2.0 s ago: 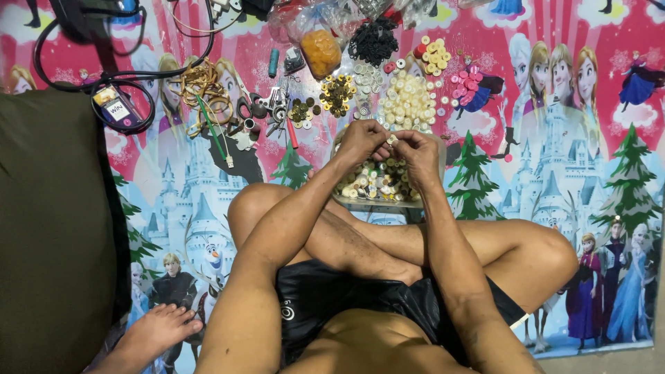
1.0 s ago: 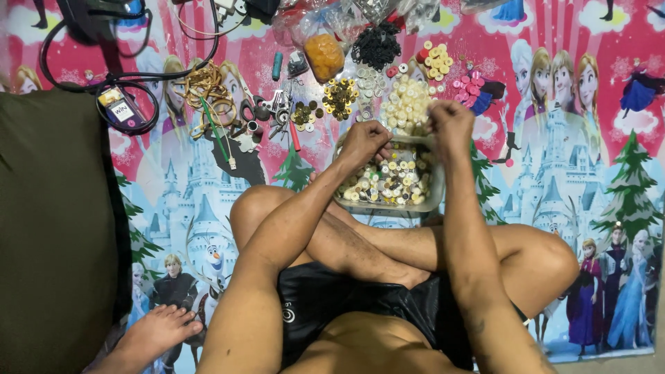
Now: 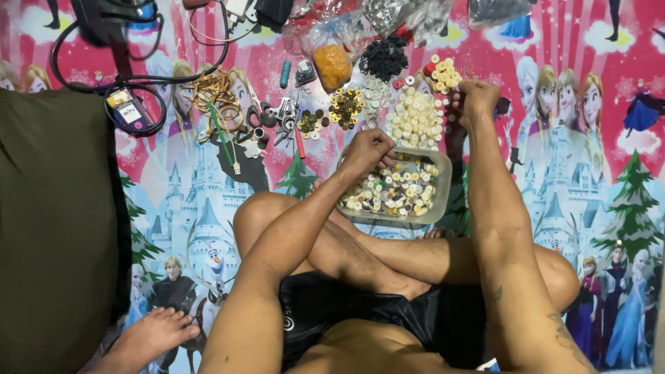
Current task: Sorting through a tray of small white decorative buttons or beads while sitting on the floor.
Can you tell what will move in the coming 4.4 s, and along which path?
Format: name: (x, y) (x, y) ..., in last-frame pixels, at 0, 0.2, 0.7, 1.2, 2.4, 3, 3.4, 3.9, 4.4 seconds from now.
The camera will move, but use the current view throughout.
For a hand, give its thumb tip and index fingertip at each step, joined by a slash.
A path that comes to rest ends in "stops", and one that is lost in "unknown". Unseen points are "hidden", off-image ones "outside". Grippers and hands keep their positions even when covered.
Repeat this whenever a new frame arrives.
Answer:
small white button: hidden hidden (417, 112) (417, 123) (393, 146) hidden hidden hidden hidden
left hand: (391, 143)/(393, 145) (394, 144)/(395, 146) (391, 142)/(392, 145) (392, 146)/(393, 149) (355, 129)/(360, 133) (357, 132)/(360, 138) (385, 136)/(389, 137) (385, 152)/(384, 144) (379, 142)/(378, 147)
right hand: (462, 82)/(464, 81) (460, 77)/(464, 74) (421, 112)/(422, 105) (421, 123)/(425, 116) (393, 148)/(395, 152) (412, 138)/(408, 135) (409, 138)/(408, 135) (452, 134)/(453, 132) (451, 135)/(454, 122)

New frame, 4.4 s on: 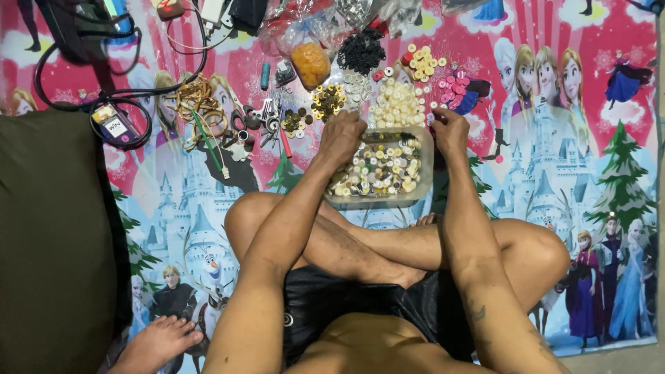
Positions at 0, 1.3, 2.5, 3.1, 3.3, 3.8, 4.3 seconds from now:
left hand: (361, 133)/(361, 138) (368, 137)/(369, 136) (364, 159)/(373, 157) (359, 161)/(371, 156) (362, 163)/(369, 161) (368, 164)/(369, 164) (378, 163)/(377, 161)
right hand: (434, 120)/(435, 108) (439, 128)/(438, 127) (394, 164)/(393, 162) (383, 176)/(385, 170) (385, 168)/(387, 164) (377, 162)/(377, 156) (376, 158)/(378, 153)

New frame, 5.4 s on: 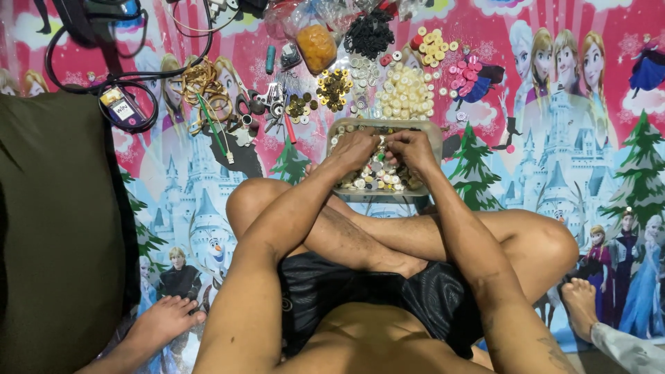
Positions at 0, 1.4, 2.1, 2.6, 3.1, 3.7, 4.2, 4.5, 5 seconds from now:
left hand: (370, 156)/(373, 156) (385, 146)/(385, 146) (366, 141)/(370, 139) (376, 147)/(375, 145) (377, 147)/(376, 144) (381, 148)/(382, 136) stops
right hand: (388, 142)/(386, 139) (392, 139)/(391, 135) (386, 145)/(384, 142) (391, 141)/(396, 139) (388, 147)/(393, 127) (391, 138)/(390, 130) stops

